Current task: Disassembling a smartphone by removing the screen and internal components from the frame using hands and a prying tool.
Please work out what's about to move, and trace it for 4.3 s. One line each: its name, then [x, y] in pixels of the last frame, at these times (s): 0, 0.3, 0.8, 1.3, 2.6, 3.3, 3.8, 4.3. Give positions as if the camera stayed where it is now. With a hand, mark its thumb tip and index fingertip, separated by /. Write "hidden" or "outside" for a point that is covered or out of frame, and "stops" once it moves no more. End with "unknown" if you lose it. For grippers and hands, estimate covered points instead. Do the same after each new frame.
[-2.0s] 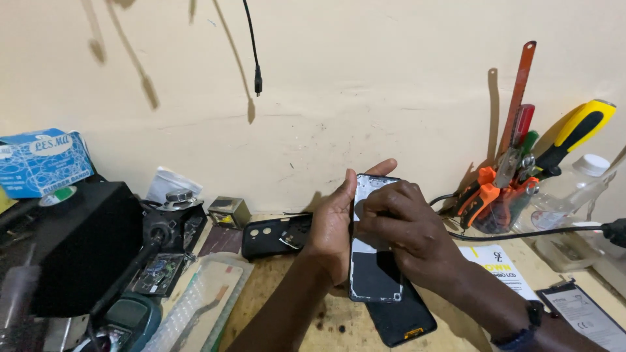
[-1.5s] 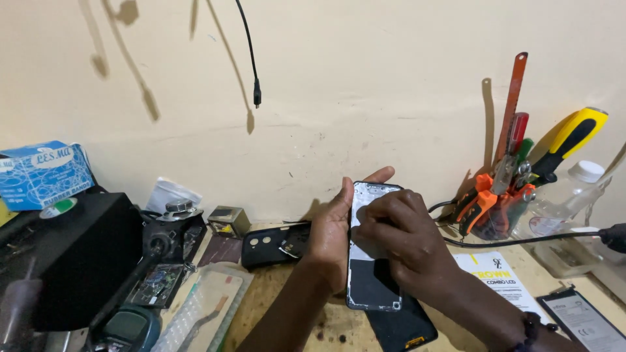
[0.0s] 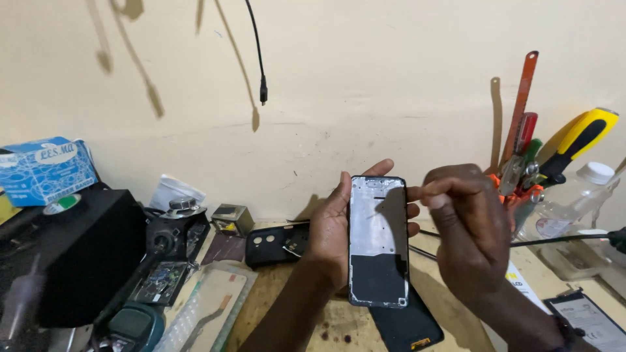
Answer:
thin metal prying pin: hidden [460, 153] [397, 185] [373, 181] [373, 186] [371, 188] [374, 186] [374, 182]
right hand: [435, 195]/[430, 192] [462, 166]/[464, 161] [416, 196]/[409, 184] [385, 200]/[383, 184] [394, 201]/[381, 186] [393, 204]/[381, 188] [394, 201]/[382, 184] [395, 197]/[386, 180]

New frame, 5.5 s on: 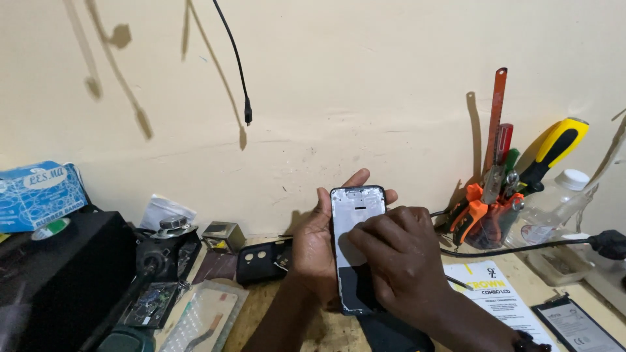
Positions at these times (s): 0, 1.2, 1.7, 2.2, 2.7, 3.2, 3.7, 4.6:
silver and black smartphone frame: [358, 249] [341, 239] [342, 238] [344, 238] [345, 239] [344, 238] [343, 239] [324, 233]
left hand: [321, 190]/[370, 174] [300, 186]/[350, 180] [299, 186]/[351, 179] [302, 186]/[351, 180] [303, 187]/[352, 181] [304, 186]/[351, 179] [302, 186]/[351, 179] [284, 179]/[334, 171]
right hand: [367, 254]/[349, 238] [342, 254]/[326, 247] [340, 254]/[324, 247] [346, 255]/[330, 242] [347, 251]/[327, 239] [350, 247]/[333, 237] [344, 249]/[328, 239] [328, 226]/[320, 220]

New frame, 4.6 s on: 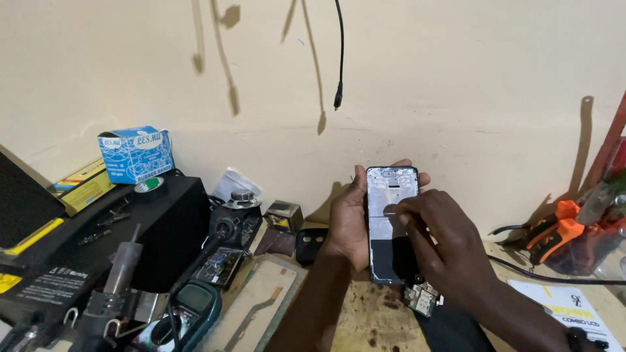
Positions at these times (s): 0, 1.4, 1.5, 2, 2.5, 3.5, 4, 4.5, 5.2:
silver and black smartphone frame: [393, 225] [384, 220] [386, 219] [386, 222] [382, 220] [383, 220] [390, 212] [380, 209] [376, 207]
thin metal prying pin: [382, 216] hidden hidden hidden [413, 174] [428, 227] [420, 239] [417, 248] hidden
left hand: [360, 166]/[411, 165] [354, 165]/[396, 167] [357, 166]/[397, 168] [357, 172]/[393, 166] [349, 171]/[391, 163] [345, 172]/[383, 165] [348, 166]/[409, 168] [334, 168]/[392, 168] [328, 169]/[382, 165]
right hand: [404, 218]/[395, 211] [408, 194]/[412, 192] [407, 190]/[413, 187] [406, 190]/[411, 189] [438, 197]/[422, 177] [430, 227]/[424, 253] [420, 238]/[430, 257] [426, 248]/[421, 239] [431, 255]/[422, 257]

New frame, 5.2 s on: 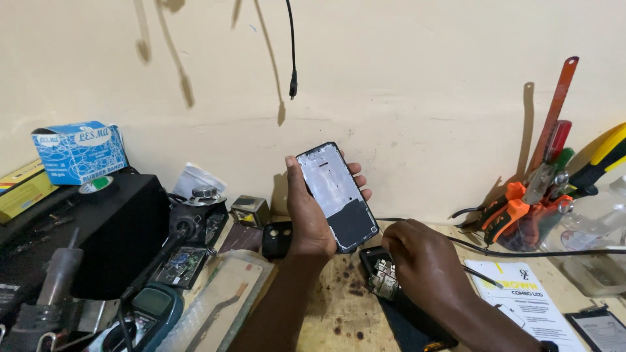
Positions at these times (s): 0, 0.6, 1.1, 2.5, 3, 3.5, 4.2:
silver and black smartphone frame: [336, 198] [342, 199] [353, 201] [364, 210] [379, 216] [367, 209] [372, 212]
thin metal prying pin: hidden hidden hidden hidden [415, 166] [397, 214] hidden
left hand: [287, 161]/[341, 155] [291, 166]/[346, 155] [305, 171]/[361, 162] [326, 175]/[387, 183] [340, 172]/[396, 178] [318, 169]/[384, 175] [330, 173]/[388, 179]
right hand: [393, 242]/[384, 245] [395, 238]/[386, 240] [391, 226]/[388, 227] [391, 211]/[395, 214] [416, 181]/[421, 180] [402, 219]/[400, 222] [395, 207]/[396, 217]

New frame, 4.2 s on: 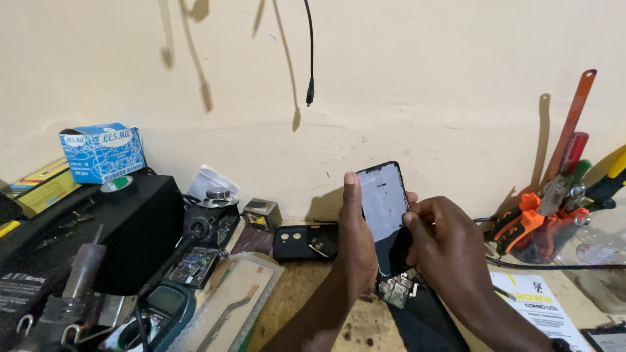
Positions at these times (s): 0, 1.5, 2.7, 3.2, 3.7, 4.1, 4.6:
silver and black smartphone frame: [385, 219] [392, 223] [387, 220] [391, 221] [395, 227] stops
thin metal prying pin: hidden hidden hidden hidden [443, 181] [434, 185] [408, 201]
left hand: [345, 179]/[402, 188] [355, 183]/[408, 185] [347, 185]/[402, 183] [351, 182]/[395, 174] [353, 172]/[423, 189] [353, 172]/[422, 187] [356, 172]/[426, 183]
right hand: [409, 215]/[410, 225] [408, 211]/[408, 216] [412, 216]/[411, 214] [415, 214]/[412, 211] [453, 206]/[444, 196] [441, 206]/[432, 204] [441, 214]/[427, 197]

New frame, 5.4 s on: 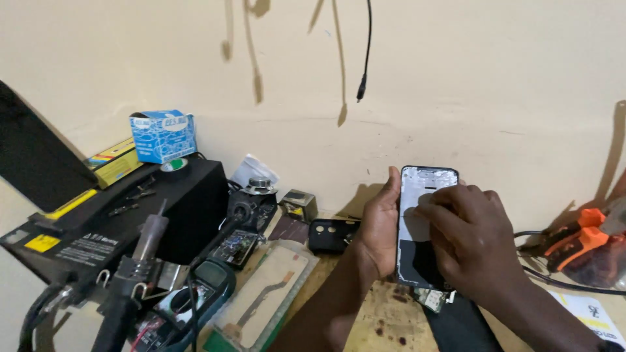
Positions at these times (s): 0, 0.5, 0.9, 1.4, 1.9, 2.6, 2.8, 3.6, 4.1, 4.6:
left hand: [395, 168]/[438, 187] [394, 167]/[434, 179] [395, 167]/[431, 174] [402, 172]/[440, 181] [404, 170]/[446, 197] [405, 170]/[445, 190] [402, 170]/[446, 191] [394, 164]/[466, 181] [386, 163]/[454, 177] [384, 162]/[451, 178]
right hand: [435, 222]/[417, 207] [442, 229]/[416, 216] [438, 229]/[411, 228] [442, 222]/[415, 225] [445, 223]/[414, 219] [444, 218]/[418, 216] [430, 219]/[414, 219] [492, 219]/[481, 219] [488, 256]/[455, 239] [458, 272]/[419, 269]

